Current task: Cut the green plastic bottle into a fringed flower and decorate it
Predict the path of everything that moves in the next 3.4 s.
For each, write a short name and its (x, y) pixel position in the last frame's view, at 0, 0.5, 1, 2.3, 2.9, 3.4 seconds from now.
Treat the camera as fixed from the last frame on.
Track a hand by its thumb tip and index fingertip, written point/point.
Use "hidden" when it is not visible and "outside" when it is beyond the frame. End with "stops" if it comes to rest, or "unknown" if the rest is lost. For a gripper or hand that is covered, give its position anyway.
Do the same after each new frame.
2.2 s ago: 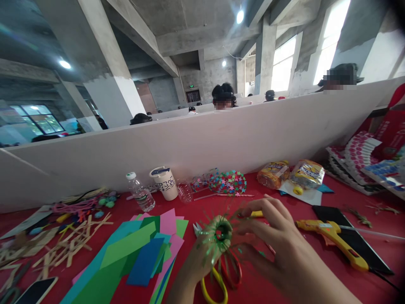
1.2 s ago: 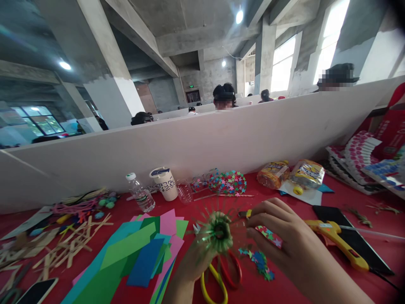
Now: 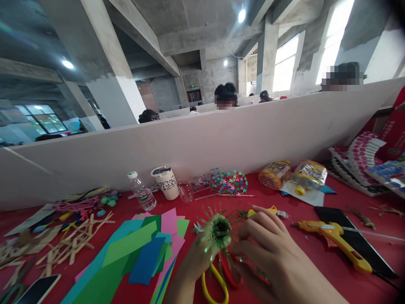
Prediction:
right hand: (238, 254)/(238, 263) (237, 249)/(240, 265) (243, 239)/(243, 246) (243, 246)/(239, 249) (239, 234)/(231, 228) (231, 237)/(224, 230)

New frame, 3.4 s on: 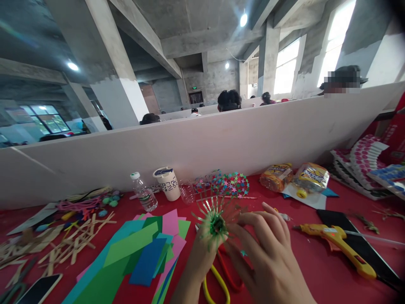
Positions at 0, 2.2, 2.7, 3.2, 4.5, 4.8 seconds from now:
green fringed plastic bottle flower: (217, 225) (222, 227) (224, 231) (220, 226) stops
right hand: (234, 238)/(227, 231) (230, 231)/(223, 235) (228, 231)/(223, 237) (232, 232)/(228, 228) (247, 230)/(242, 229) (254, 236)/(247, 235)

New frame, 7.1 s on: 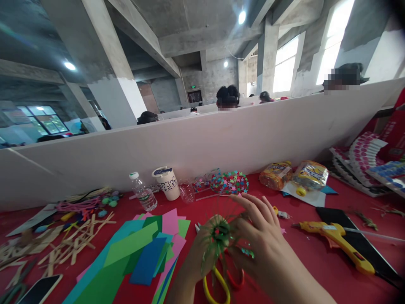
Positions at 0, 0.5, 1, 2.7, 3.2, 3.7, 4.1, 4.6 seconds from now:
right hand: (238, 240)/(233, 236) (229, 239)/(225, 245) (231, 237)/(225, 243) (260, 222)/(252, 228) (257, 232)/(246, 231) (260, 243)/(242, 243) (255, 253)/(243, 257) (251, 230)/(246, 239)

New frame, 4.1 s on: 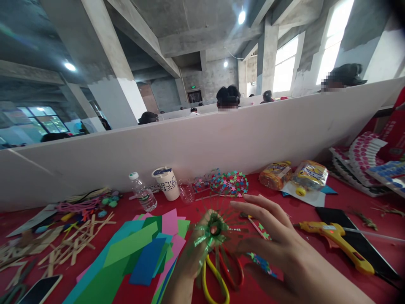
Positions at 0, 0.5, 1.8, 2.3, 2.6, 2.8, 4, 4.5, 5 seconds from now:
green fringed plastic bottle flower: (214, 229) (219, 235) (218, 231) (221, 233) (222, 235) (223, 233) (218, 226) (220, 228) (223, 230)
left hand: (215, 225)/(214, 209) (222, 235)/(223, 218) (226, 231)/(226, 222) (229, 232)/(227, 231) (230, 229)/(227, 233) (230, 231)/(227, 234) (228, 239)/(225, 217) (224, 221)/(223, 224) (229, 225)/(225, 227)
right hand: (253, 254)/(242, 257) (249, 231)/(245, 239) (241, 241)/(232, 238) (234, 236)/(231, 246) (234, 235)/(231, 245) (233, 235)/(234, 246) (252, 230)/(247, 224) (237, 232)/(233, 240) (235, 234)/(231, 245)

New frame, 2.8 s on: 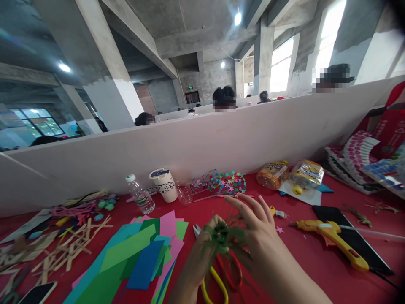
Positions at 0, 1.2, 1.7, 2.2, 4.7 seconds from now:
green fringed plastic bottle flower: (221, 235) (216, 228) (217, 230) (220, 232) (217, 227)
left hand: (227, 232)/(225, 236) (226, 240)/(222, 218) (222, 223)/(221, 226) (226, 226)/(222, 228) (227, 225)/(219, 220)
right hand: (231, 237)/(231, 247) (249, 230)/(243, 225) (235, 233)/(230, 242) (233, 235)/(228, 246) (249, 219)/(243, 220)

